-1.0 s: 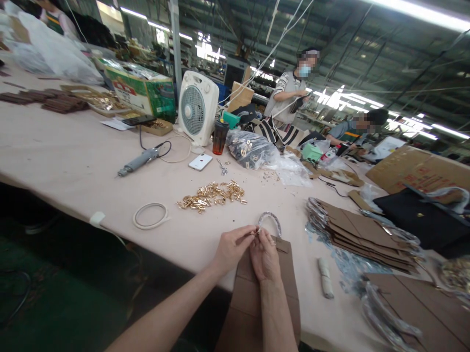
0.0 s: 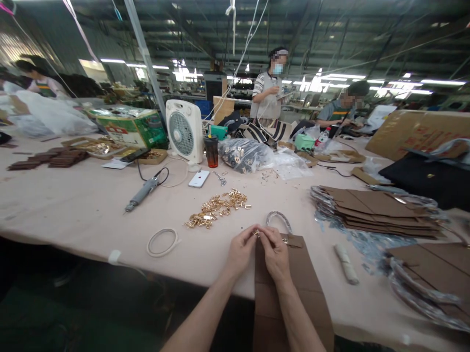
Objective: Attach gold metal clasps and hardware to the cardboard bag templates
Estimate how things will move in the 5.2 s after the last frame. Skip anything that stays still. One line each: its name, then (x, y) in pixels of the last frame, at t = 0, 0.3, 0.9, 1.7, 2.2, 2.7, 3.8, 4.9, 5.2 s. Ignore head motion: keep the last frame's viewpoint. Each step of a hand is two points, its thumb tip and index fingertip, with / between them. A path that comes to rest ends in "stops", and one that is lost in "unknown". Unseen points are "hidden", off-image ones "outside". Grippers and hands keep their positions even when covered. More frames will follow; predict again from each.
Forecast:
small gold metal clasp: (258, 234) (254, 233) (254, 234) (242, 243) (248, 241) (217, 230) (220, 235) (222, 239) (219, 235)
left hand: (258, 236)/(259, 225) (257, 237)/(258, 225) (254, 237)/(255, 227) (246, 248)/(244, 235) (249, 248)/(248, 238) (217, 234)/(221, 226) (219, 238)/(220, 229) (220, 241)/(223, 233) (216, 238)/(219, 229)
right hand: (261, 235)/(259, 229) (255, 236)/(253, 231) (257, 236)/(255, 232) (249, 246)/(244, 239) (252, 240)/(249, 244) (224, 232)/(223, 234) (223, 236)/(224, 238) (226, 233)/(224, 239) (220, 241)/(220, 232)

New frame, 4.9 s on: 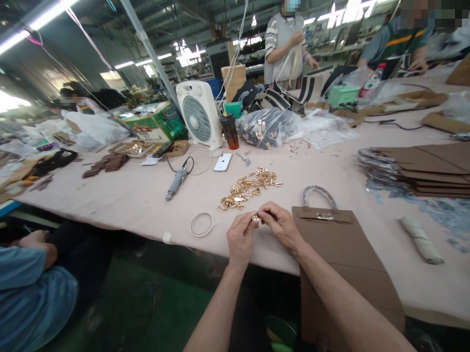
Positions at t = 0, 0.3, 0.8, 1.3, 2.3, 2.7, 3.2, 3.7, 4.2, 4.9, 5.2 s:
brown bag template with handles: (347, 274) (347, 274) (347, 274) (347, 274) (347, 274) (347, 274) (347, 274) (347, 274) (347, 274) (352, 286) (362, 291)
small gold metal clasp: (256, 219) (253, 215) (250, 217) (255, 223) (253, 221) (265, 215) (258, 217) (258, 213) (261, 232) (375, 227) (349, 209)
left hand: (255, 221)/(257, 213) (250, 219)/(251, 210) (247, 219)/(252, 211) (252, 224)/(252, 213) (251, 226)/(252, 215) (252, 224)/(254, 216) (264, 255)/(260, 270) (191, 244)/(196, 240) (249, 242)/(241, 224) (327, 224)/(319, 223) (313, 216)/(316, 224)
right hand: (260, 213)/(259, 219) (256, 222)/(254, 212) (255, 218)/(251, 212) (259, 224)/(255, 217) (254, 224)/(252, 218) (267, 210)/(265, 211) (257, 217)/(258, 211) (256, 213)/(257, 209) (266, 231)/(261, 227) (386, 224)/(379, 221) (357, 210)/(349, 208)

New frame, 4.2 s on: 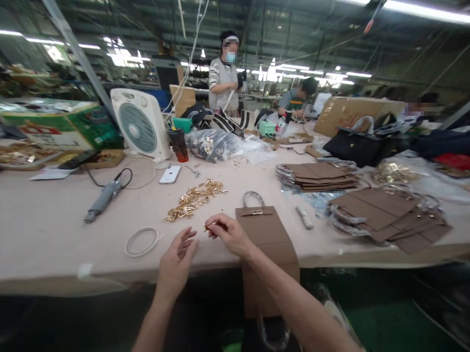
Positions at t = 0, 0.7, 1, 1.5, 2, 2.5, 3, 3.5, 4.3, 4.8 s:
brown bag template with handles: (268, 256) (267, 253) (269, 253) (269, 257) (270, 253) (269, 254) (268, 253) (268, 244) (274, 258) (274, 262)
small gold metal clasp: (207, 229) (281, 213) (268, 204) (265, 213) stops
left hand: (196, 242)/(190, 230) (258, 218)/(253, 217) (248, 212)/(250, 218) (243, 209)/(245, 215) (251, 210)/(262, 214) (248, 212)/(259, 214) (248, 212)/(260, 214) (250, 213)/(259, 212) (251, 212)/(258, 215) (250, 213)/(257, 216)
right hand: (211, 226)/(207, 225) (285, 209)/(283, 209) (271, 203)/(268, 203) (267, 212)/(264, 213) (271, 210)/(267, 210) (270, 211)/(268, 210) (269, 213)/(266, 212) (266, 216)/(263, 214) stops

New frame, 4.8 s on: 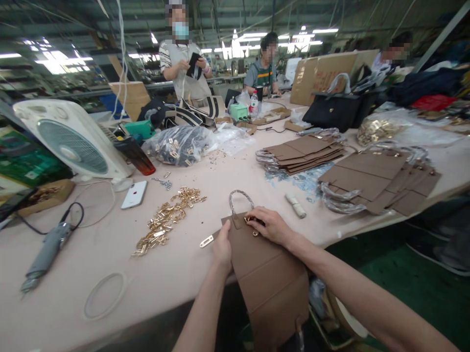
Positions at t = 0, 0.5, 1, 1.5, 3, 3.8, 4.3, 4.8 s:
brown bag template with handles: (268, 276) (271, 278) (269, 277) (269, 275) (244, 271) stops
left hand: (231, 222)/(240, 222) (233, 221)/(242, 219) (231, 222)/(242, 221) (230, 222)/(240, 221) (168, 288)/(166, 271) (98, 322)/(95, 310) (115, 334)/(125, 321) (114, 312)/(117, 297)
right hand: (250, 224)/(245, 220) (250, 222)/(246, 219) (253, 220)/(246, 216) (248, 220)/(243, 216) (237, 255)/(233, 230) (195, 302)/(187, 308) (203, 295)/(205, 284) (202, 292)/(203, 285)

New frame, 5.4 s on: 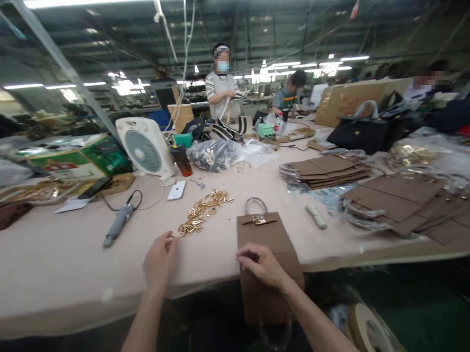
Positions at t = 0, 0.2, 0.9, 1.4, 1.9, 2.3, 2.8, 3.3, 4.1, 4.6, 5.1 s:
small gold metal clasp: hidden hidden (265, 226) (249, 224) (245, 221) (245, 222) (240, 222) hidden hidden hidden hidden
left hand: (176, 237)/(172, 232) (202, 238)/(199, 234) (251, 221)/(247, 219) (233, 221)/(237, 220) (234, 222)/(235, 217) (235, 223)/(236, 218) (233, 223)/(233, 214) (236, 226)/(238, 223) (233, 223)/(235, 221) (237, 228)/(239, 227) (233, 219)/(232, 212)
right hand: (239, 258)/(237, 259) (245, 246)/(241, 241) (268, 228)/(266, 225) (251, 226)/(251, 223) (246, 224)/(246, 222) stops

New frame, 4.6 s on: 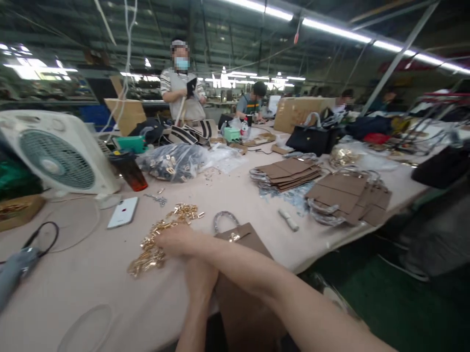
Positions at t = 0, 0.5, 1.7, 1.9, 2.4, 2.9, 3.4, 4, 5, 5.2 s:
brown bag template with handles: (246, 284) (245, 290) (248, 301) (248, 299) (248, 294) (246, 292) (246, 292) (247, 293) (259, 315) (274, 318)
small gold metal clasp: hidden (252, 207) (253, 231) (253, 234) (253, 234) (254, 235) (252, 237) (251, 234) (267, 251) (271, 256)
left hand: (213, 252)/(214, 249) (207, 244)/(205, 234) (253, 225)/(253, 226) (250, 237)/(241, 229) (253, 253)/(237, 232) (254, 250)/(238, 235) (253, 251)/(239, 237) (252, 249)/(239, 237) (255, 237)/(250, 245) (272, 234)/(263, 244)
right hand: (165, 248)/(163, 249) (251, 209)/(249, 200) (251, 238)/(249, 239) (252, 233)/(251, 234) (253, 235)/(253, 233) (255, 235)/(256, 235) (252, 237)/(252, 236) (252, 239)/(248, 235) (261, 251)/(262, 237) (286, 260)/(277, 232)

